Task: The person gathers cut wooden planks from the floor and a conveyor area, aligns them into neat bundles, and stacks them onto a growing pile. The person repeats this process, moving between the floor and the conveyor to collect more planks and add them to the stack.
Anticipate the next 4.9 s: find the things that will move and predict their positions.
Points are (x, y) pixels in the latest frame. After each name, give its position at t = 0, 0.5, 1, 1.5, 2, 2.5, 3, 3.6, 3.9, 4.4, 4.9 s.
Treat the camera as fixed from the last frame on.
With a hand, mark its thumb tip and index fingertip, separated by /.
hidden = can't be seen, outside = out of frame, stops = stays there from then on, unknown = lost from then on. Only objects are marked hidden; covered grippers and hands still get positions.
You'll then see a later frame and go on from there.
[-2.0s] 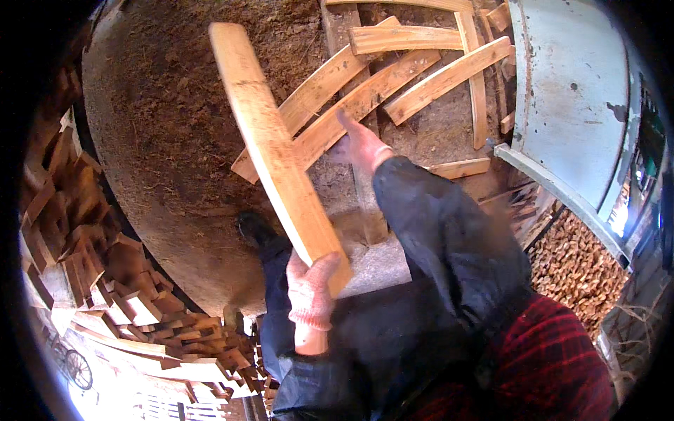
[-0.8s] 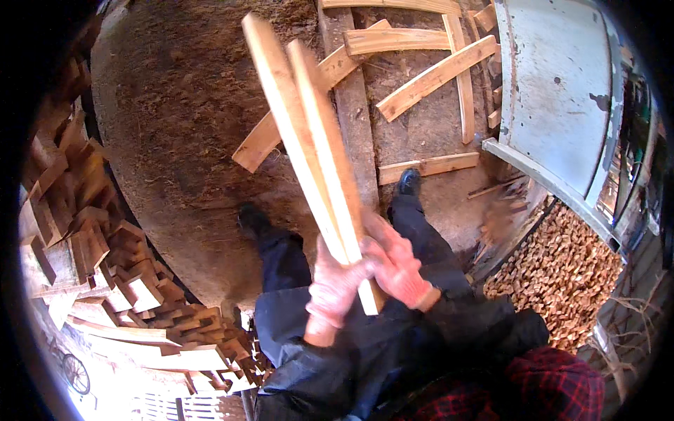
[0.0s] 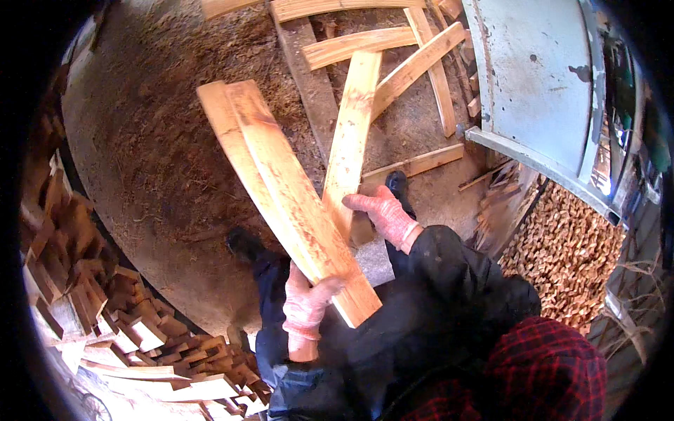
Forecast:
long pale wooden plank: (258, 189) (295, 187) (294, 183) (335, 253) hidden hidden hidden hidden hidden hidden hidden
speckled wooden plank: (297, 205) (298, 194) (297, 193) (356, 230) (106, 332) hidden hidden hidden hidden hidden hidden
knotted wooden plank: (351, 142) (337, 146) (338, 144) (383, 266) hidden hidden hidden hidden hidden hidden hidden
light wooden plank: (416, 66) (416, 66) (407, 80) (414, 280) hidden hidden hidden hidden hidden hidden hidden
wooden plank with dark knot: (416, 164) (416, 164) (416, 164) (416, 164) (416, 164) (416, 164) (413, 167) (413, 201) (348, 240) (265, 76) outside
smooth tan wooden plank: (435, 72) (435, 72) (435, 72) (435, 72) (435, 72) (435, 72) (435, 72) (435, 72) (435, 72) (435, 72) (422, 45)
left hand: (339, 278)/(312, 246) (330, 265)/(332, 240) (338, 264)/(331, 235) (435, 326)/(398, 297) outside (261, 389)/(238, 369) (346, 303)/(332, 290) (349, 286)/(343, 276) (358, 291)/(352, 276) (320, 210)/(263, 179) (298, 24)/outside
right hand: (348, 197)/(342, 196) (347, 164)/(335, 166) (375, 99)/(379, 107) (439, 280)/(400, 279) unknown

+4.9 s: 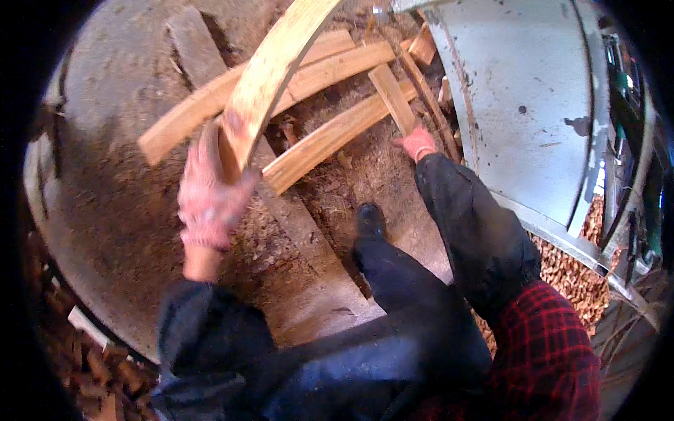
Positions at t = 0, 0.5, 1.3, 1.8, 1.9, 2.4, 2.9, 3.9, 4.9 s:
wooden plank with dark knot: (269, 74) (293, 74) (282, 87) (282, 87) (282, 87) (282, 87) (283, 100) (339, 147) (357, 269)
smooth tan wooden plank: (398, 108) (356, 141) (316, 144) (316, 144) (316, 144) (326, 143) (363, 160) (358, 166) (377, 241)
grainy wooden plank: (335, 132) (335, 132) (335, 132) (335, 132) (335, 132) (335, 132) (335, 132) (344, 166) (360, 276)
tan wooden plank: (321, 74) (321, 74) (321, 74) (321, 74) (321, 74) (321, 74) (321, 74) (330, 158) (347, 281)
long tan wooden plank: (216, 95) (216, 95) (216, 95) (216, 95) (216, 95) (216, 95) (248, 93) (310, 149) (335, 298)
thin wooden stick: (430, 100) (430, 100) (402, 181) (462, 311) (494, 294) hidden hidden hidden hidden
left hand: (252, 172)/(213, 126) (259, 141)/(239, 106) (264, 181)/(240, 149) (278, 321)/(259, 295) (281, 321)/(260, 294) (248, 239)/(215, 208) (207, 138)/(190, 139) (305, 164)/(303, 166) (365, 352)/(368, 310)
right hand: (390, 144)/(416, 124) (384, 144)/(390, 121) (384, 200)/(374, 178) (434, 344)/(437, 335) (463, 323)/(468, 317) (372, 217)/(391, 182) (345, 159)/(337, 170) (365, 165)/(327, 157) (391, 308)/(369, 287)

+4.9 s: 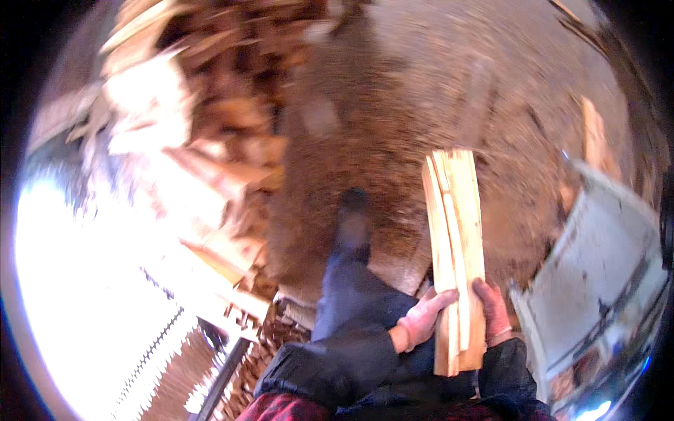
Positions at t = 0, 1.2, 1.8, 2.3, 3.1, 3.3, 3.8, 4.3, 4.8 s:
wooden plank with dark knot: (453, 263) (168, 209) hidden hidden hidden hidden hidden hidden hidden
smooth tan wooden plank: (467, 263) (222, 136) hidden hidden hidden hidden hidden hidden hidden
grainy wooden plank: (460, 263) (166, 206) hidden hidden hidden hidden hidden hidden hidden
tan wooden plank: (447, 263) (188, 207) hidden hidden hidden hidden hidden hidden hidden
long tan wooden plank: (439, 263) (133, 278) hidden hidden hidden hidden hidden hidden hidden
left hand: (455, 284)/(460, 275) (168, 287)/(185, 250) (197, 233)/(203, 234) (195, 156)/(208, 154) unknown
right hand: (478, 276)/(468, 266) (147, 285)/(144, 224) (357, 268)/(398, 246) (547, 210)/(538, 197) (617, 112)/(609, 111) unknown

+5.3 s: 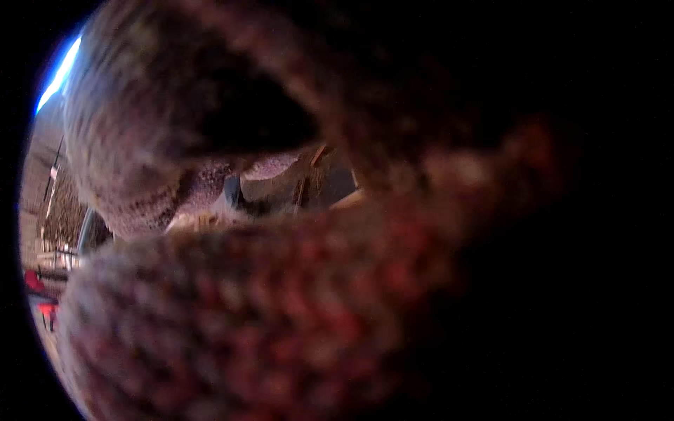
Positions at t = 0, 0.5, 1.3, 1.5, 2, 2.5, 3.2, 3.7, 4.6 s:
long reddish wooden plank: (487, 312) (487, 312) (487, 312) (487, 312) (487, 312) (487, 312) (487, 312) (487, 312) (481, 357)
wide brown wooden plank: (503, 300) (503, 300) (503, 300) (503, 300) (503, 300) (503, 300) hidden hidden (494, 346)
pair of reddish wooden planks: (515, 298) (515, 298) (515, 298) (515, 298) (515, 298) (515, 298) (510, 325) (506, 343) (504, 330)
left hand: (342, 316)/(341, 310) (316, 281)/(318, 277) (362, 313)/(363, 312) (386, 321)/(388, 321) (378, 342)/(377, 343) (422, 388)/(422, 389) (417, 418)/(416, 415) (462, 374)/(453, 366) (490, 367)/(487, 367)
right hand: (304, 246)/(275, 208) (270, 170)/(270, 140) (423, 328)/(426, 324) (445, 339)/(447, 332) (446, 361)/(446, 359) (468, 394)/(466, 391) outside/(457, 419) (499, 356)/(510, 349) (497, 350)/(502, 342)

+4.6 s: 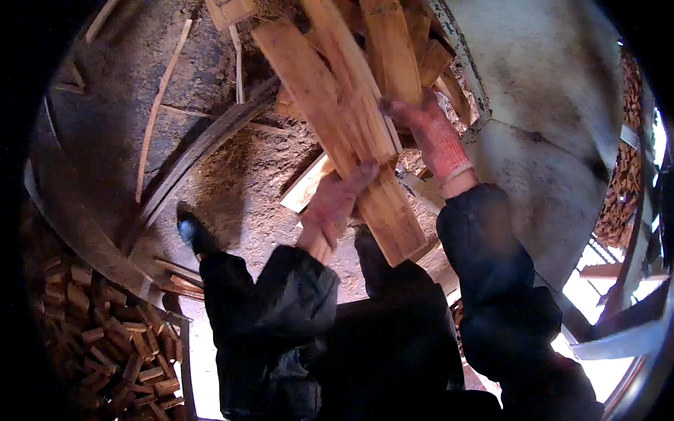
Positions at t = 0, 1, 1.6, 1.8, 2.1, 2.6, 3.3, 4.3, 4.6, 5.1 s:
long reddish wooden plank: (339, 142) (349, 295) (316, 299) (308, 286) (316, 285) (226, 299) (173, 210) (166, 204) stops
wide brown wooden plank: (353, 74) (158, 230) (158, 230) (158, 230) (158, 230) (158, 230) (243, 137) (220, 196) stops
pair of reddish wooden planks: (393, 53) (349, 225) (322, 293) (317, 293) (323, 280) (207, 294) (180, 200) stops
small bunch of wooden planks: (314, 184) (314, 184) (314, 184) (314, 184) (314, 184) (314, 184) (314, 184) (349, 159) (355, 161) (372, 208)
left hand: (376, 171)/(371, 168) (381, 357)/(382, 339) (299, 325)/(324, 311) (300, 308)/(323, 295) (328, 326)/(338, 305) (259, 361)/(254, 334) (185, 232)/(169, 229) (316, 165)/(291, 132) (342, 190)/(324, 175) (363, 241)/(346, 230)
right hand: (385, 105)/(394, 86) (429, 323)/(408, 302) (391, 354)/(380, 334) (379, 343)/(370, 317) (379, 312)/(367, 295) (308, 347)/(288, 295) (239, 168)/(238, 154) (364, 174)/(368, 166) (359, 183)/(345, 177) (386, 229)/(368, 212)

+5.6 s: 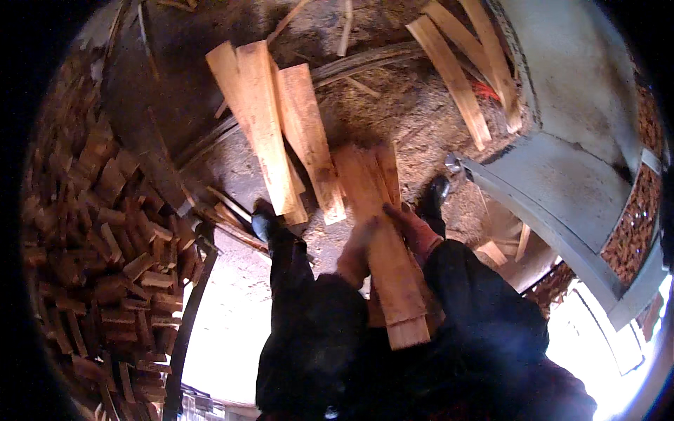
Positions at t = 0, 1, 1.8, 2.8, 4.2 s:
long reddish wooden plank: (251, 126) hidden hidden hidden (270, 141)
pair of reddish wooden planks: (269, 128) (269, 128) (269, 128) hidden (285, 138)
small bunch of wooden planks: (388, 242) (282, 123) (278, 128) (275, 128) (319, 131)
brown plank with small knots: (453, 79) (453, 79) (453, 79) (453, 79) (359, 138)
pair of brown wooden planks: (484, 58) (484, 58) (471, 39) (373, 108) (351, 126)
left hand: (379, 231)/(386, 228) (306, 153)/(264, 139) (296, 164)/(264, 151) (313, 151)/(276, 134) (282, 161)/(278, 153)
right hand: (393, 218)/(386, 214) (418, 111)/(447, 96) (473, 74)/(495, 49) (404, 127)/(384, 99) (367, 146)/(359, 146)

